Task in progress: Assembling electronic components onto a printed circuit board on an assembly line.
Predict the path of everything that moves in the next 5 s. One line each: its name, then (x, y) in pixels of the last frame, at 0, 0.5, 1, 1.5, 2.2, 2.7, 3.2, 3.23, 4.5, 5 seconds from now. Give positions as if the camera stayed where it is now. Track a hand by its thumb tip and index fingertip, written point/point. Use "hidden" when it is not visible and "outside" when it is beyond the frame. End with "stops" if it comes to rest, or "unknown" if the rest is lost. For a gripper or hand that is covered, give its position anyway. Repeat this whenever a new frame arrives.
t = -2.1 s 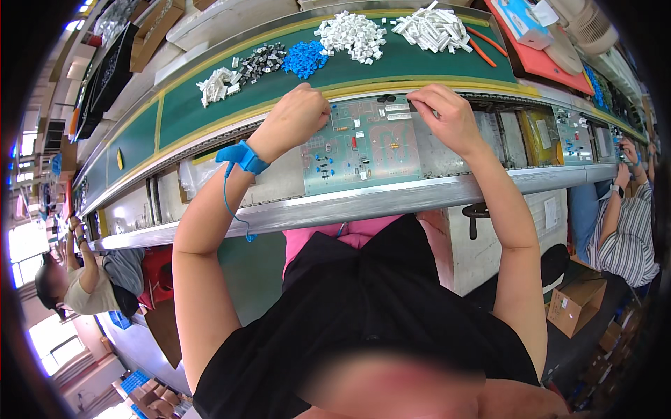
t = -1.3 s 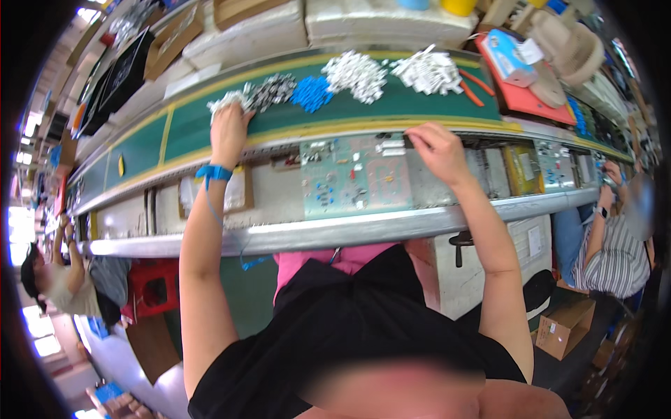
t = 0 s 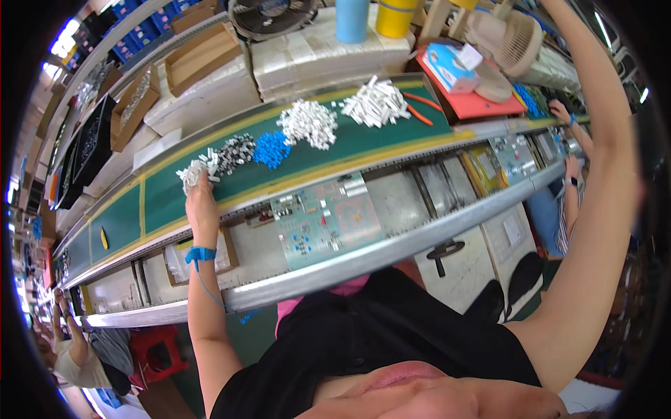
cardboard box with yellow tape and plastic bags: hidden (483, 152) (467, 176) stops
small orange jar: hidden hidden hidden hidden (512, 198) (516, 190) (520, 181) (519, 181) (325, 229) (297, 204)
gold jar lid: hidden hidden hidden hidden hidden hidden (526, 173) (524, 174) (325, 226) (300, 206)
left hand: (208, 187)/(206, 173) (244, 194)/(246, 183) (357, 238)/(358, 233) (359, 238)/(357, 234) (458, 205)/(475, 192) (497, 211)/(497, 204) (516, 197)/(515, 162) (516, 199)/(514, 163) (334, 241)/(323, 205) (315, 218)/(299, 186)
right hand: outside (530, 223)/(529, 216) (499, 248)/(495, 242) (498, 246)/(489, 236) (536, 178)/(531, 170) (488, 203)/(487, 193) (524, 191)/(523, 162) (522, 192)/(521, 163) (321, 236)/(318, 218) (301, 225)/(289, 195)

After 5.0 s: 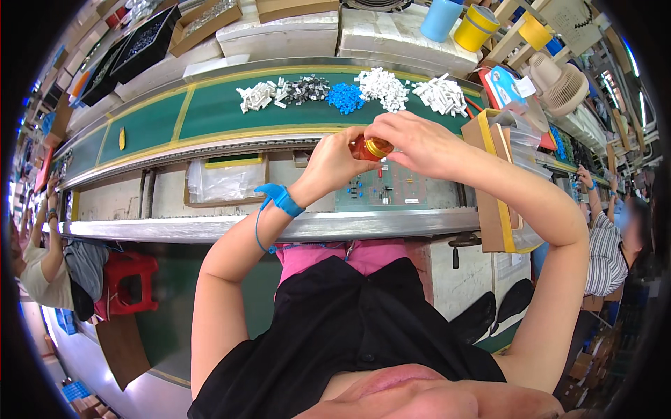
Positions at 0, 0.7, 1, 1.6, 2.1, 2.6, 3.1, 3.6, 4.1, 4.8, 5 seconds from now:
small orange jar: (367, 148) (348, 144) (342, 146) (343, 131) stops
gold jar lid: (379, 146) (358, 141) (356, 140) (385, 121) stops
left hand: (376, 167)/(368, 135) (363, 160)/(353, 130) (355, 163)/(347, 134) (353, 149)/(342, 120) (352, 149)/(338, 118) (352, 150)/(339, 119) (351, 144)/(338, 112) (349, 140)/(336, 109) (350, 142)/(339, 110) stops
right hand: (376, 162)/(372, 132) (361, 155)/(365, 135) (374, 151)/(367, 144) (386, 134)/(382, 115) (396, 144)/(352, 122) (389, 147)/(353, 125) (388, 138)/(350, 118) (388, 133)/(346, 116) (387, 142)/(352, 123) (391, 140)/(357, 122) (391, 139)/(360, 123)

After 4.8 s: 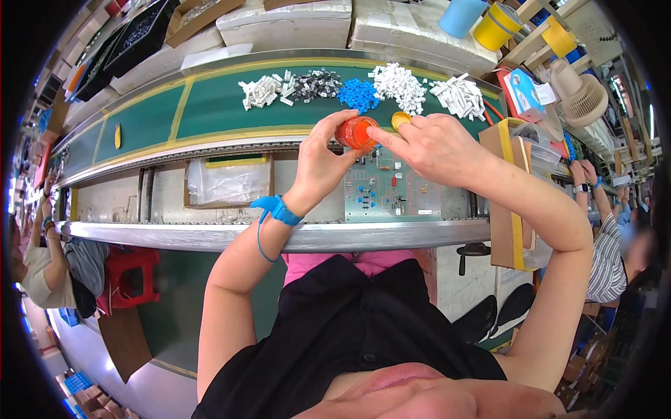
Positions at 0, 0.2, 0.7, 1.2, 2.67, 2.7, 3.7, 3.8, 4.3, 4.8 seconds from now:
small orange jar: (358, 132) (358, 132) (358, 132) (352, 133) (349, 135) (348, 135) (338, 130) (331, 129) (334, 126) (329, 127)
left hand: (368, 149)/(355, 114) (368, 149)/(356, 114) (369, 150)/(354, 115) (362, 151)/(349, 117) (363, 152)/(349, 118) (363, 152)/(349, 117) (350, 148)/(337, 117) (345, 147)/(331, 116) stops
right hand: (410, 150)/(376, 128) (410, 148)/(378, 129) (424, 159)/(400, 132) (501, 297)/(518, 279) (533, 382)/(536, 398) (533, 385)/(537, 399) (478, 309)/(463, 270) (441, 331)/(441, 328) (443, 417)/outside (382, 415)/outside

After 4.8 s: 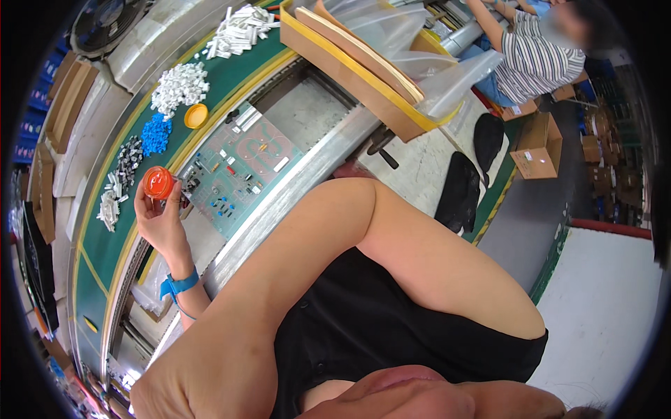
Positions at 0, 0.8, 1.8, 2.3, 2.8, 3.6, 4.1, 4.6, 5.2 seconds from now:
small orange jar: (158, 184) (163, 182) (164, 181) (163, 181) (161, 174) (162, 175) (163, 175) (164, 176) (171, 163)

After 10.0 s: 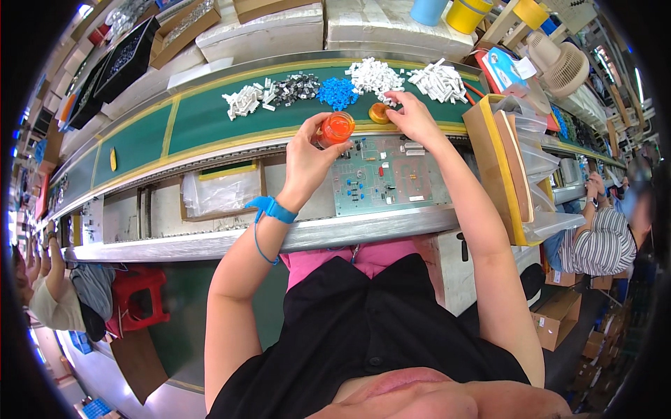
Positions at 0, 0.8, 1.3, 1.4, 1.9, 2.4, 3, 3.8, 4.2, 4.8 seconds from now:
small orange jar: (335, 129) (335, 130) (335, 135) (334, 134) (337, 138) (343, 142) (476, 177) (564, 186) (559, 201) (559, 201)
gold jar lid: (380, 112) (348, 113) (340, 125) (341, 127) (346, 130) (354, 133) (486, 167) (567, 176) (540, 203) (540, 203)
left hand: (349, 145)/(330, 117) (350, 146)/(331, 117) (350, 149)/(333, 121) (351, 150)/(334, 122) (353, 151)/(339, 123) (354, 151)/(343, 124) (471, 191)/(465, 151) (502, 182)/(473, 155) (507, 177)/(489, 171) (490, 152)/(485, 170)
right hand: (386, 112)/(383, 97) (363, 123)/(348, 99) (341, 133)/(340, 114) (342, 135)/(349, 116) (347, 141)/(357, 122) (344, 131)/(364, 131) (473, 178)/(481, 157) (561, 183)/(561, 167) (546, 191)/(549, 184) (541, 250)/(548, 241)

